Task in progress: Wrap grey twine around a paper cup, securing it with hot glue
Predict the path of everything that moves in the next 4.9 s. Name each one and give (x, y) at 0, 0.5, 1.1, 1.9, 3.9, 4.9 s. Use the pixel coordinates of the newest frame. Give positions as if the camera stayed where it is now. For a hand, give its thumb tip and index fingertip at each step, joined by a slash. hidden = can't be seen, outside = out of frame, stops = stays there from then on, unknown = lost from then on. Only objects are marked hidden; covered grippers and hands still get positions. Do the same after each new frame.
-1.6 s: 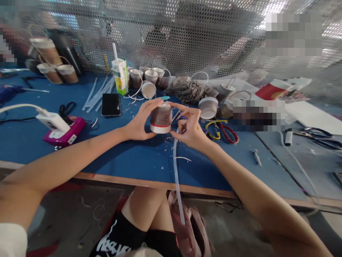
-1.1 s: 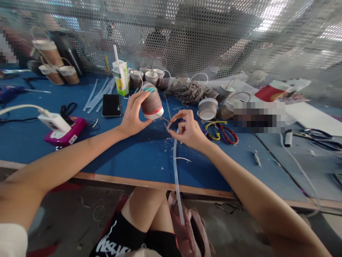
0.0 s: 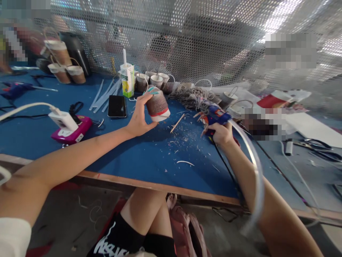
twine-wrapped paper cup with red stripe: (158, 106) (158, 109) (159, 111) (159, 109) (159, 114) (164, 114)
blue hot glue gun: (217, 117) (200, 126) (197, 127) (203, 124) (190, 126) (190, 126)
left hand: (161, 124)/(153, 96) (162, 122)/(155, 97) (164, 125)/(158, 100) (163, 124)/(156, 99) (162, 125)/(159, 102) (165, 128)/(161, 101)
right hand: (204, 121)/(205, 120) (178, 130)/(187, 138) (178, 133)/(185, 135) (186, 131)/(191, 135) unknown

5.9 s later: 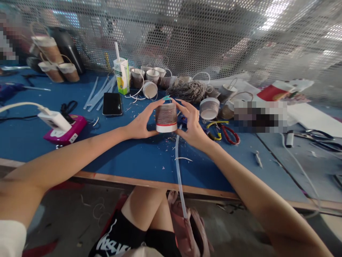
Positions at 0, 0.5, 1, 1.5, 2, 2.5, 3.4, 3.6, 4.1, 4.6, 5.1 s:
twine-wrapped paper cup with red stripe: (166, 117) (155, 101) (142, 92) (154, 104) (155, 105) (155, 107) (155, 107) (155, 107) (154, 107) (155, 109) (156, 110)
blue hot glue gun: (182, 121) (182, 121) (182, 121) (192, 116) (195, 118) (191, 119) (200, 115) (198, 114) (193, 123) stops
left hand: (162, 132)/(164, 101) (157, 120)/(150, 91) (150, 110)/(130, 83) (157, 120)/(147, 92) (158, 121)/(150, 93) (158, 122)/(152, 94) (158, 121)/(152, 94) (158, 121)/(152, 93) (156, 120)/(150, 92) (158, 122)/(153, 95) (157, 123)/(153, 97)

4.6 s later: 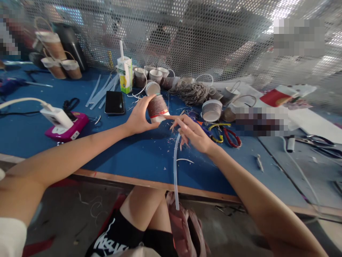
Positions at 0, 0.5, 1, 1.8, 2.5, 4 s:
twine-wrapped paper cup with red stripe: (158, 109) (158, 110) (161, 112) (162, 111) (169, 121) (167, 125)
left hand: (160, 122)/(156, 95) (159, 124)/(156, 97) (160, 126)/(160, 99) (161, 128)/(157, 97) (159, 145)/(160, 104) (165, 135)/(166, 100)
right hand: (181, 123)/(174, 128) (206, 105)/(198, 118) (192, 111)/(183, 121) (198, 107)/(191, 117) (175, 129)/(180, 113) (170, 132)/(175, 111)

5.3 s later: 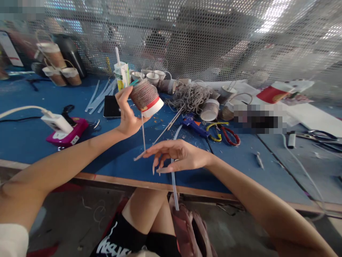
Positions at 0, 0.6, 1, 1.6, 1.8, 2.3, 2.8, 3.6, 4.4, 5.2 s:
twine-wrapped paper cup with red stripe: (147, 99) (149, 104) (146, 104) (147, 106) (148, 107) (151, 111) (150, 110) (190, 121) (153, 114) (155, 118)
blue hot glue gun: (193, 126) (193, 126) (193, 126) (193, 112) (217, 97) (185, 117) (209, 102) hidden (216, 122) (189, 126)
bundle of grey twine: (189, 98) (188, 97) (187, 97) (187, 97) (187, 97) (187, 97) (183, 102) (186, 98) stops
left hand: (154, 117)/(129, 86) (155, 114)/(147, 91) (145, 111)/(143, 92) (147, 114)/(147, 95) (148, 115)/(148, 95) (151, 119)/(151, 99) (150, 119)/(151, 99) (193, 119)/(194, 111) (158, 126)/(149, 99) (163, 130)/(154, 97)
right hand: (164, 168)/(148, 152) (179, 116)/(188, 116) (190, 126)/(205, 116) (201, 119)/(207, 105) (210, 105)/(213, 103) (177, 122)/(183, 125) (195, 109)/(203, 113) (274, 94)/(287, 99) (182, 127)/(190, 135) (174, 132)/(178, 131)

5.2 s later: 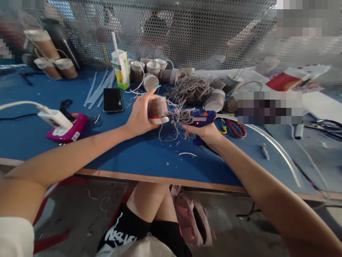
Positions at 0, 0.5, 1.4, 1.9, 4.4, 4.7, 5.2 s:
twine-wrapped paper cup with red stripe: (158, 111) (158, 109) (155, 105) (150, 102) (153, 104) stops
blue hot glue gun: (201, 119) (204, 118) (208, 121) (200, 131) (190, 125) stops
left hand: (167, 123)/(157, 88) (166, 121)/(154, 86) (161, 120)/(146, 86) (159, 116)/(139, 83) (159, 116)/(145, 87) (162, 115)/(147, 88) (163, 117)/(148, 89)
right hand: (179, 125)/(182, 124) (180, 125)/(185, 121) (201, 125)/(209, 128) (203, 137)/(208, 122) (197, 90)/(190, 85) (172, 130)/(162, 124) (178, 124)/(173, 126)

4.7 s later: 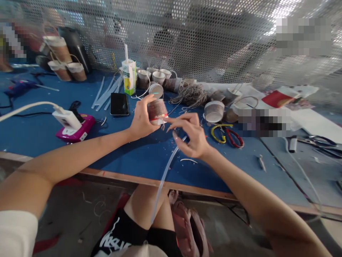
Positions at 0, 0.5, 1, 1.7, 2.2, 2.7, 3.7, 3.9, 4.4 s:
blue hot glue gun: (186, 139) (186, 139) (186, 139) (186, 139) (186, 139) (186, 139) (202, 122) (198, 122) (201, 120)
right hand: (176, 137)/(167, 131) (181, 132)/(176, 133) (194, 122)/(188, 123) (203, 115)/(198, 119) unknown

